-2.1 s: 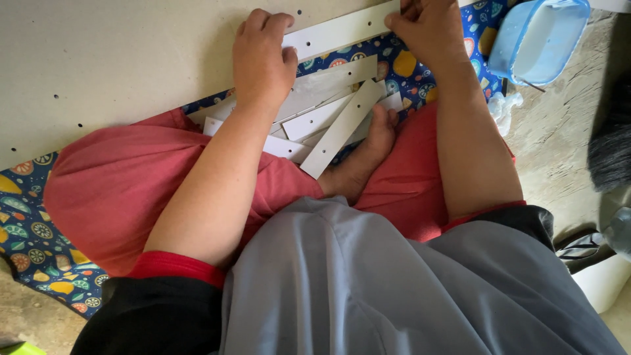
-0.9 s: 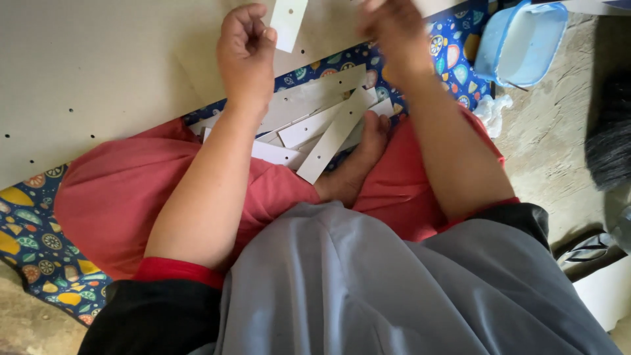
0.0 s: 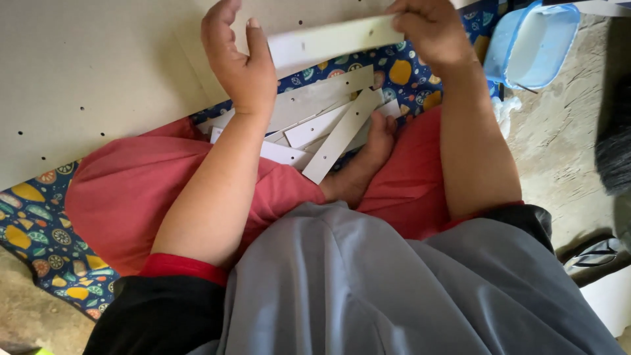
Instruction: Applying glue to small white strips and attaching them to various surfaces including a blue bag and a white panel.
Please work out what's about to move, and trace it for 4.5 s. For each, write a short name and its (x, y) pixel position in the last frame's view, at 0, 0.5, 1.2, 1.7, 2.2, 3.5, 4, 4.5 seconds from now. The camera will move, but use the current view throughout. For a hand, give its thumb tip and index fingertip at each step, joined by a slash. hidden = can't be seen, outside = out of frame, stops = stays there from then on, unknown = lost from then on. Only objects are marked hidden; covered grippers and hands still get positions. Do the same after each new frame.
left hand: (255, 26)/(237, 2) (289, 62)/(286, 35) (293, 63)/(291, 59) (293, 65)/(291, 60) (293, 66)/(291, 60) (293, 68)/(292, 62) (294, 67)/(292, 61) (300, 70)/(291, 45)
right hand: (398, 21)/(386, 14) (393, 19)/(381, 14) (386, 16)/(383, 5) stops

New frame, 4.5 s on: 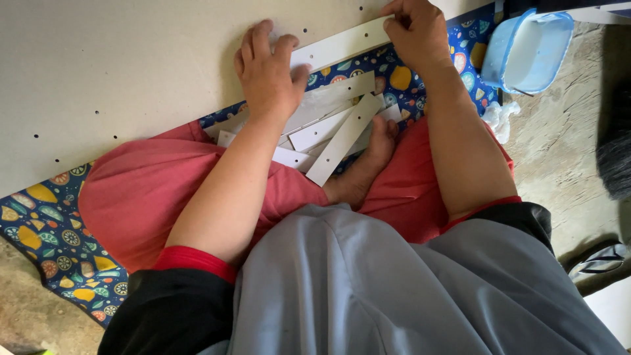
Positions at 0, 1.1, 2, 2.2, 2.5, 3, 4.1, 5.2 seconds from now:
white strip with two holes: (339, 45) (340, 47) (338, 46) (339, 44) (338, 43) (338, 43) (338, 46) (345, 28)
left hand: (303, 71)/(294, 45) (292, 76)/(282, 10) (291, 70)/(296, 48) (290, 70)/(296, 51) (289, 69)/(296, 56) (288, 70)/(295, 56) (290, 69)/(298, 55) (294, 61)/(298, 51)
right hand: (390, 21)/(384, 13) (388, 20)/(388, 13) (386, 20)/(384, 11) (385, 19)/(383, 10) (383, 15)/(383, 8) (384, 13)/(384, 6) (373, 28)/(371, 25) (335, 69)/(331, 49)

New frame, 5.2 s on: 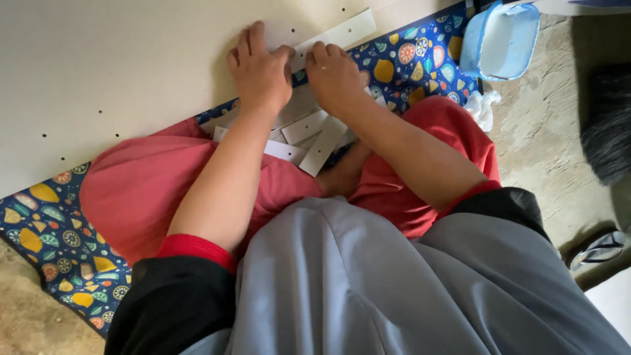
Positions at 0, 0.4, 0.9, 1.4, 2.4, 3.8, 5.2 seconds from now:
white strip with two holes: (301, 103) (301, 103) (301, 103) (325, 99) (358, 96) (361, 99) (365, 124)
thin glue applicator stick: (495, 77) (495, 77) (495, 77) (495, 77) (495, 77) (505, 79) (389, 117)
left hand: (282, 68)/(286, 59) (291, 62)/(288, 51) (290, 78)/(294, 50) (313, 116)/(306, 100) (308, 111)/(307, 102) (313, 106)/(312, 85) (319, 114)/(323, 94)
right hand: (319, 72)/(314, 55) (314, 58)/(307, 50) (358, 45)/(349, 28) (355, 87)/(346, 72) (490, 62)/(514, 46) (530, 83)/(524, 87) (409, 138)/(412, 140)

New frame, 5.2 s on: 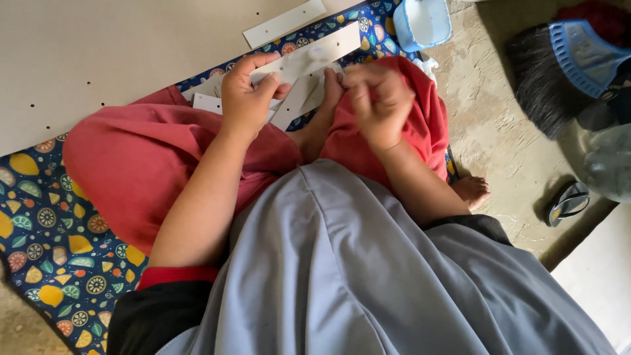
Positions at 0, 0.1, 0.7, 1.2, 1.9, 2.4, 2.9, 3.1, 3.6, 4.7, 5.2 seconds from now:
white strip with two holes: (306, 58) (313, 56) (304, 54) (311, 58) (312, 55) (312, 55) (312, 53) (304, 51) (305, 45) (312, 58) (318, 64)
thin glue applicator stick: (333, 63) (314, 75) (345, 62) (318, 79) (321, 77) (341, 56) (349, 48) (339, 56) (331, 68) (342, 63) (324, 78)
left hand: (276, 79)/(276, 59) (275, 80)/(277, 60) (272, 77)/(273, 59) (276, 82)/(278, 63) (276, 80)/(276, 62) (274, 80)/(275, 63) (274, 78)/(274, 61) (269, 76)/(269, 59) (266, 74)/(263, 57) (272, 84)/(271, 71) (278, 86)/(278, 75)
right hand: (355, 81)/(356, 80) (336, 91)/(340, 85) (369, 69)/(374, 68) (342, 85)/(345, 79) (350, 81)/(354, 81) (359, 70)/(366, 68) (371, 63)/(378, 63) (362, 76)/(367, 75) (356, 84)/(362, 83) (379, 60)/(383, 59) (358, 73)/(360, 70)

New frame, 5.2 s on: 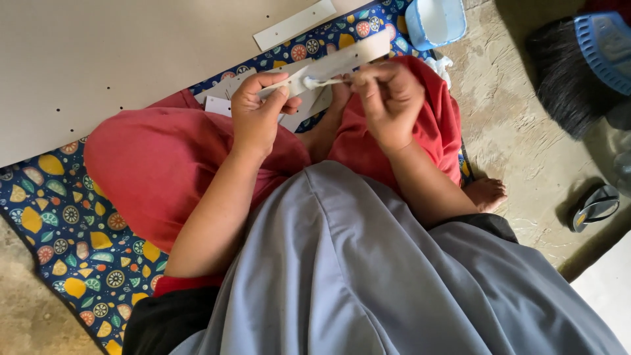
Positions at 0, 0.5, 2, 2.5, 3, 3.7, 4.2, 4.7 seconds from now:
thin glue applicator stick: (330, 82) (332, 81) (336, 78) (342, 72) (344, 73) (345, 73) (343, 77) (375, 56)
left hand: (285, 90)/(286, 80) (287, 93)/(286, 79) (291, 98)/(290, 82) (291, 100)/(291, 83) (292, 102)/(293, 86) (293, 102)/(293, 87) (288, 100)/(287, 84) (287, 96)/(283, 77)
right hand: (365, 77)/(366, 73) (363, 78)/(367, 74) (366, 80)/(369, 77) (374, 73)/(379, 70) (376, 70)/(381, 69) (377, 73)/(382, 70) (378, 79)/(381, 77) (426, 65)/(426, 66)

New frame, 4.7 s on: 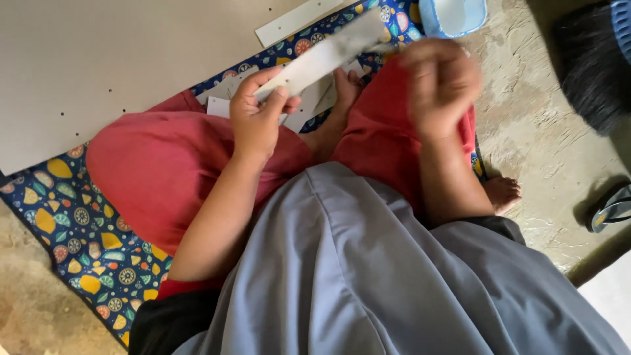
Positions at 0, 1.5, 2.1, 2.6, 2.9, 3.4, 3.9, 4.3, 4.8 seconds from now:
white strip with two holes: (319, 59) (354, 43) (354, 43) (343, 45) (337, 22) (169, 33) (40, 122) (59, 118) (72, 145)
thin glue applicator stick: (370, 48) (469, 14) (466, 16) (468, 19) hidden hidden hidden hidden hidden
left hand: (282, 92)/(278, 72) (272, 96)/(267, 74) (279, 81)/(281, 73) (316, 74)/(315, 44) (316, 64)/(302, 41) (208, 129)/(142, 94) (108, 176)/(19, 181) (32, 181)/outside (64, 165)/(36, 163)
right hand: (424, 56)/(423, 59) (488, 14)/(483, 15) (484, 17)/(482, 15) (479, 24)/(485, 11) (479, 35)/(487, 21) (212, 101)/(197, 71) (115, 144)/(91, 136) (121, 121)/(85, 105) (129, 126)/(103, 115)

